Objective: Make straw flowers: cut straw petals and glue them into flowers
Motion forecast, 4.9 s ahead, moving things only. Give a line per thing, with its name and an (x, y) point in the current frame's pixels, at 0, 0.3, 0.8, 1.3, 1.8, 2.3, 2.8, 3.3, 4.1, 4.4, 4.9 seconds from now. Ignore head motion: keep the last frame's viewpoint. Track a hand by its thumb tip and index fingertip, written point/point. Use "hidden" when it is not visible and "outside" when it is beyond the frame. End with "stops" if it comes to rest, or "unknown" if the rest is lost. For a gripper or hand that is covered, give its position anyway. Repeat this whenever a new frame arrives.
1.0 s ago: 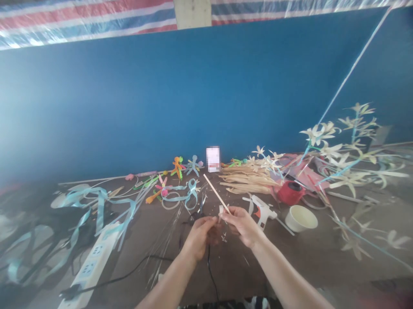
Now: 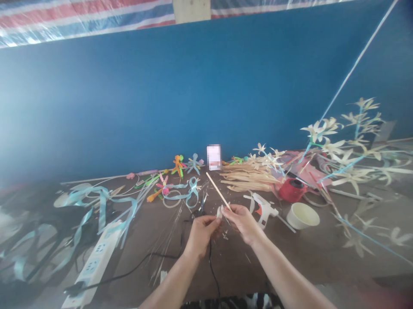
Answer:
thin wooden stick: (219, 193) (220, 193) (221, 193) (218, 195) (217, 196) (212, 206) (210, 202) (211, 207) (214, 225) (240, 209) (229, 202)
pale straw petal: (219, 212) (218, 211) (213, 211) (217, 214) (217, 216) (217, 221) (217, 208) (218, 215) (221, 242) (218, 229) (223, 216)
left hand: (220, 220)/(222, 221) (219, 220)/(222, 221) (217, 219)/(219, 218) (221, 224)/(225, 224) (220, 231)/(227, 226) (218, 224)/(216, 226) (210, 212)/(211, 216) (215, 220)/(217, 223) (221, 245)/(218, 246) (214, 233)/(212, 238) (220, 223)/(219, 225)
right hand: (224, 209)/(225, 216) (223, 210)/(224, 216) (224, 210)/(226, 216) (221, 213)/(221, 218) (221, 215)/(221, 221) (222, 226)/(223, 228) (221, 215)/(219, 225) (220, 214)/(223, 230) (228, 236)/(240, 261) (250, 222)/(259, 245) (227, 219)/(228, 223)

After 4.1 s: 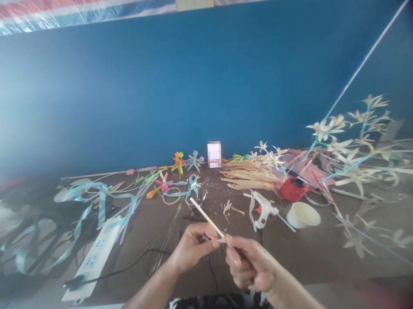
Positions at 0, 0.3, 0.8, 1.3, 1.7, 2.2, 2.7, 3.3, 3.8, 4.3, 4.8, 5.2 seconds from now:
thin wooden stick: (213, 225) (240, 208) (229, 202) (228, 204) (225, 193) (228, 183) (223, 188) stops
black-handled scissors: (200, 207) (200, 207) (200, 207) (200, 207) (200, 207) (200, 207) (200, 207) (199, 206) (207, 208) (223, 207) (231, 207) (217, 221)
pale straw petal: (220, 241) (217, 228) (222, 215) (221, 216) (208, 213) (206, 217) (204, 222) (195, 219) (193, 218) (207, 211) (211, 206) (219, 212)
left hand: (219, 245)/(217, 245) (213, 232)/(210, 236) (219, 222)/(218, 223) (219, 223)/(220, 224) (207, 217)/(208, 218) (204, 221)/(203, 222) (202, 225)/(201, 227) (191, 223)/(193, 220) (189, 223)/(189, 222) (204, 211)/(200, 212) (208, 207)/(205, 194) (214, 211)/(214, 200)
right hand: (228, 235)/(239, 261) (250, 222)/(258, 245) (226, 218)/(227, 222) (225, 215)/(229, 222) (228, 208)/(229, 215) (234, 193)/(233, 188) (228, 190)/(225, 182) (198, 216)/(202, 217) (208, 213)/(214, 220) (221, 220)/(221, 218) (227, 224)/(227, 219) (223, 238)/(219, 240)

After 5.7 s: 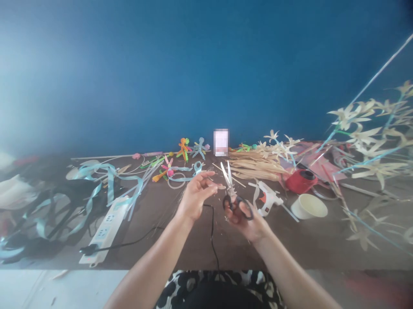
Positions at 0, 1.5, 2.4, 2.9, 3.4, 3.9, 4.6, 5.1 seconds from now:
black-handled scissors: (232, 194) (251, 206) (252, 204) (246, 191) (241, 195) (237, 197) (232, 222) (231, 222)
pale straw petal: (221, 187) (224, 197) (225, 197) (232, 203) (227, 208) (230, 213) (222, 201) (222, 201)
left hand: (217, 188)/(213, 174) (221, 196)/(216, 172) (223, 195)/(219, 173) (229, 201)/(226, 184) (222, 200)/(225, 196) (232, 216)/(231, 219) (223, 206)/(221, 206) (223, 206)/(222, 207)
right hand: (240, 204)/(232, 204) (262, 219)/(261, 212) (262, 217)/(265, 215) (238, 206)/(240, 201) (236, 211)/(238, 205) (233, 209)/(235, 204) (230, 233)/(233, 231) (230, 232)/(235, 233)

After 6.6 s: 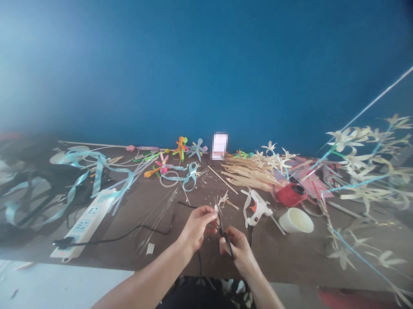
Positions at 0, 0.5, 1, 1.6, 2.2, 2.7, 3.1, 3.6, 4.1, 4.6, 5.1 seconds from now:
black-handled scissors: (223, 230) (231, 228) (247, 234) (245, 234) (244, 233) (242, 232) (238, 232) (237, 236) (234, 237) (235, 243) (240, 245)
pale straw petal: (216, 209) (213, 205) (218, 188) stops
short tan straw piece: (233, 205) (233, 205) (233, 205) (233, 205) (233, 205) (233, 205) (226, 203) (218, 195) (215, 199) (174, 214) (131, 208)
left hand: (216, 214)/(215, 215) (216, 207)/(214, 206) (219, 190)/(219, 188) (218, 194)/(219, 195) (213, 190)/(214, 188) (213, 196)/(211, 197) (224, 210)/(221, 206) (211, 198)/(211, 200) (209, 206)/(210, 208) (164, 227)/(166, 226) (175, 202)/(184, 197)
right hand: (221, 238)/(224, 242) (229, 234)/(233, 244) (244, 242)/(244, 247) (241, 240)/(245, 249) (242, 239)/(245, 247) (240, 239)/(243, 248) (236, 239)/(238, 247) (235, 243)/(238, 252) (233, 244)/(234, 256) (231, 249)/(236, 255) (235, 253)/(245, 259)

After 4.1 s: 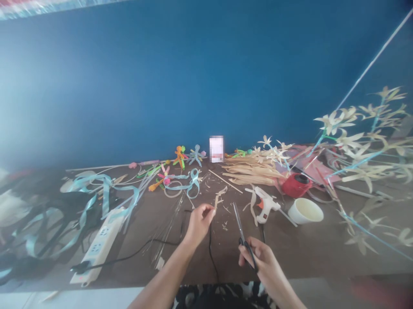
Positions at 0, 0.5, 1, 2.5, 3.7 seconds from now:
black-handled scissors: (243, 238) (244, 243) (248, 244) (223, 218) (180, 202)
short tan straw piece: (216, 203) (179, 224) (139, 224) stops
narrow straw sliver: hidden hidden hidden (207, 200) (185, 195)
left hand: (213, 211)/(215, 212) (173, 238)/(174, 236) (181, 212)/(188, 205) (207, 207)/(206, 203) (185, 204)/(186, 205)
right hand: (241, 245)/(244, 257) (241, 251)/(247, 256) (245, 254)/(256, 258) (217, 228)/(219, 234) (265, 192)/(273, 182)

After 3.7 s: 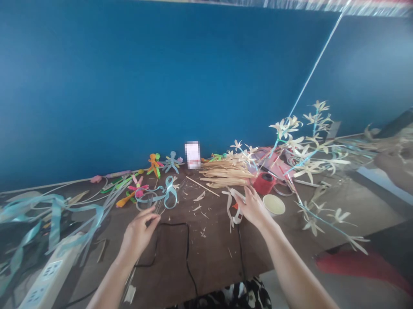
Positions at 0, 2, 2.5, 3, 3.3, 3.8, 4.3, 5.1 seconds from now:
narrow straw sliver: (159, 209) (176, 226) (166, 225) (162, 221) (160, 213) hidden hidden hidden
yellow-green straw stem: hidden hidden hidden hidden (240, 168) (242, 180) (189, 213) (167, 217)
left hand: (158, 219)/(159, 219) (174, 234)/(177, 234) (164, 234)/(165, 234) (159, 231)/(162, 230) (156, 221)/(157, 220) (169, 215)/(171, 206) (192, 217)/(198, 216) (170, 221)/(171, 224)
right hand: (237, 195)/(244, 184) (239, 169)/(240, 168) unknown

